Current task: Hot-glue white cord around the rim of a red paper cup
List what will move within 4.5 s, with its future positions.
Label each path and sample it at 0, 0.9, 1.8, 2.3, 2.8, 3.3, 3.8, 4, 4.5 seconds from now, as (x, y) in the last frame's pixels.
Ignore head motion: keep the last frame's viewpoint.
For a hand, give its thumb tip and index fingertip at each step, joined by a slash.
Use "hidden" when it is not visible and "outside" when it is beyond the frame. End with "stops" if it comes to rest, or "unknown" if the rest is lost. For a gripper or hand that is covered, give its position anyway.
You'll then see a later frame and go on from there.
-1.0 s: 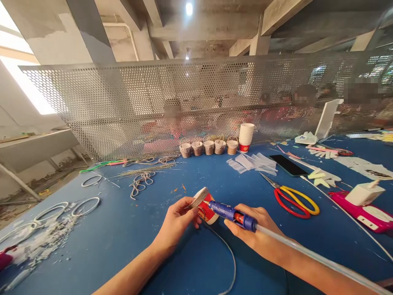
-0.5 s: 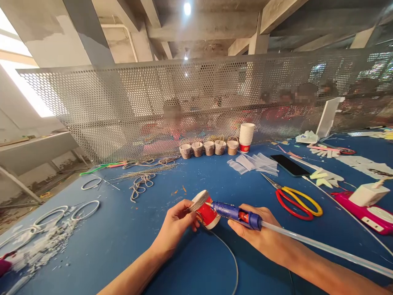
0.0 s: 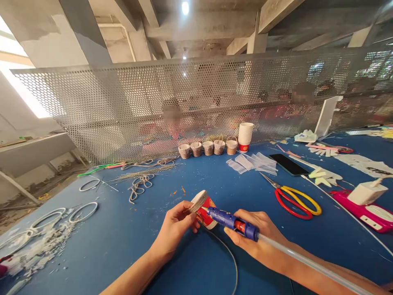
red paper cup: (204, 210) (204, 213) (203, 205) (202, 204) (197, 197) (200, 207) (204, 213) (205, 215) (206, 216)
blue hot glue gun: (236, 224) (239, 216) (234, 193) stops
left hand: (200, 213)/(199, 215) (197, 214)/(196, 217) (196, 210)/(197, 210) (199, 214)/(200, 207) (193, 213)/(195, 209) (199, 215)/(201, 213) (204, 218)/(208, 217) (202, 222)/(210, 220) (206, 218)/(207, 223)
right hand: (228, 227)/(236, 235) (231, 220)/(239, 230) (229, 196)/(230, 197) (247, 234)/(252, 240) (201, 222)/(204, 216) (214, 215)/(210, 221) stops

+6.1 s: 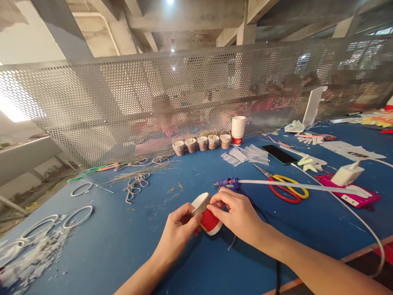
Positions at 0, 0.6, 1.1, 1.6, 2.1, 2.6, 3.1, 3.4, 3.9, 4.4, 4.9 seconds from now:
red paper cup: (208, 215) (208, 214) (204, 210) (197, 196) (198, 197) (196, 196) (199, 196) (199, 197) (199, 199) (200, 203) (201, 205)
blue hot glue gun: (231, 184) (231, 184) (231, 184) (231, 184) (229, 185) (230, 210) (225, 215) (226, 215) (227, 213) (232, 204) (233, 199)
white cord: (233, 242) (233, 241) (232, 242) (204, 253) (204, 248) (205, 244) (205, 246) (205, 247) (206, 249) stops
left hand: (204, 212)/(199, 225) (196, 216)/(204, 211) (198, 213)/(198, 217) (190, 206)/(191, 205) (193, 203)/(192, 207) (194, 202)/(193, 205) (197, 203)/(196, 208) (197, 205)/(196, 209) (197, 204)/(196, 210) (196, 206)/(194, 210) (195, 208)/(192, 213)
right hand: (211, 204)/(212, 209) (212, 207)/(204, 203) (211, 206)/(203, 200) (244, 282)/(251, 289) (227, 192)/(226, 190) (222, 217)/(227, 221) (219, 219)/(224, 222) (220, 218)/(225, 223) (221, 217)/(226, 221) (223, 211)/(232, 217) (225, 205)/(233, 214)

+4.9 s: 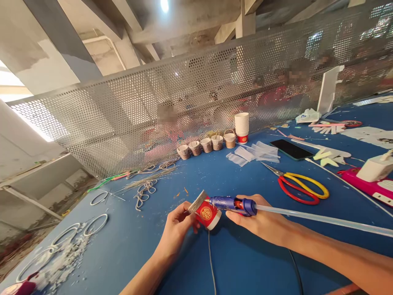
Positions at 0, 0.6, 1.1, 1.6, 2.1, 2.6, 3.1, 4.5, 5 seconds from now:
red paper cup: (205, 211) (205, 209) (205, 209) (203, 208) (203, 207) (204, 209) (199, 203) (191, 199) (194, 203)
blue hot glue gun: (235, 205) (234, 212) (237, 202) (239, 197) (234, 211) (237, 201) (238, 180) (239, 189) (239, 189)
white cord: (211, 261) (210, 257) (211, 258) (210, 259) (210, 258) (210, 260) (212, 259) (210, 247) (225, 248)
left hand: (199, 214)/(196, 220) (198, 213)/(198, 218) (197, 214)/(197, 219) (196, 214)/(196, 217) (198, 213)/(197, 220) (196, 214)/(195, 220) (193, 209)/(193, 212) (188, 205)/(188, 207) (191, 208)/(192, 208)
right hand: (229, 211)/(238, 220) (226, 216)/(238, 225) (229, 210)/(240, 221) (231, 204)/(246, 220) (228, 215)/(240, 227) (230, 207)/(242, 219) (231, 184)/(236, 189) (200, 205)/(202, 208) (200, 205)/(200, 208)

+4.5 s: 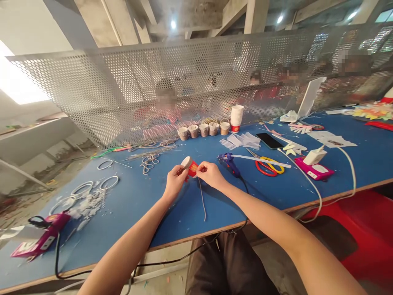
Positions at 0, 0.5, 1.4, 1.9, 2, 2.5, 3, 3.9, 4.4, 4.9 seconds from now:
red paper cup: (190, 167) (193, 170) (195, 174) (194, 174) (194, 174) (194, 174) (194, 175) (194, 174) (194, 173) (194, 168)
white cord: (202, 197) (212, 197) (212, 196) (213, 195) (213, 195) (214, 194) (214, 194) (213, 190) (214, 191) (191, 163)
right hand: (196, 172)/(198, 174) (197, 171)/(197, 173) (197, 169)/(197, 172) (197, 169)/(197, 171) (197, 169)/(197, 171) (197, 168)/(196, 170) (197, 168)/(196, 171) (195, 166)/(197, 169) (190, 178)/(192, 163) (194, 173)/(194, 161)

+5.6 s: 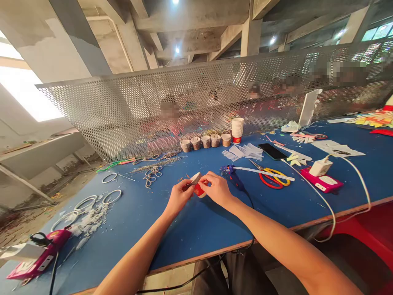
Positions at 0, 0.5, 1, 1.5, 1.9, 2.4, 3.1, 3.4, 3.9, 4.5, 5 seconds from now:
red paper cup: (198, 185) (197, 184) (196, 184) (192, 179) (194, 179) (194, 180) (195, 182) (196, 182) (196, 183) stops
blue hot glue gun: (230, 172) (230, 172) (230, 172) (230, 172) (227, 170) (220, 182) (214, 189) (213, 190) (216, 188) (217, 186) (218, 185)
white cord: (196, 180) (195, 180) (195, 180) (201, 200) (201, 200) (201, 199) (202, 199) stops
left hand: (195, 187)/(196, 187) (194, 186)/(194, 189) (194, 186)/(193, 190) (187, 181)/(188, 185) (190, 183)/(190, 185) (192, 184)/(191, 187) (194, 185)/(194, 189) (194, 185)/(194, 189) (193, 185)/(193, 190) stops
right hand: (200, 182)/(199, 185) (201, 183)/(200, 185) (201, 182)/(200, 185) (224, 190)/(229, 197) (223, 175)/(227, 178) (215, 185)/(218, 194) (210, 191)/(214, 197) (209, 194)/(213, 198) (211, 191)/(216, 197) (213, 188)/(218, 195) (214, 188)/(218, 196)

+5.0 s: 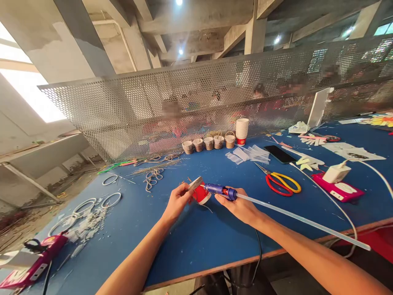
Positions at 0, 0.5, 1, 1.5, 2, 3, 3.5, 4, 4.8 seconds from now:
blue hot glue gun: (222, 192) (217, 197) (225, 187) (225, 187) (225, 187) (232, 183) stops
white cord: (207, 207) (207, 207) (207, 208) (208, 208) (208, 208) (204, 208) (196, 186) (208, 211) (200, 190)
right hand: (217, 195)/(222, 203) (212, 201)/(219, 209) (219, 190)/(228, 203) (218, 191)/(228, 204) (219, 190)/(227, 202) (245, 198)/(250, 200) (199, 194)/(201, 199) (204, 195)/(203, 196) (207, 194)/(207, 196)

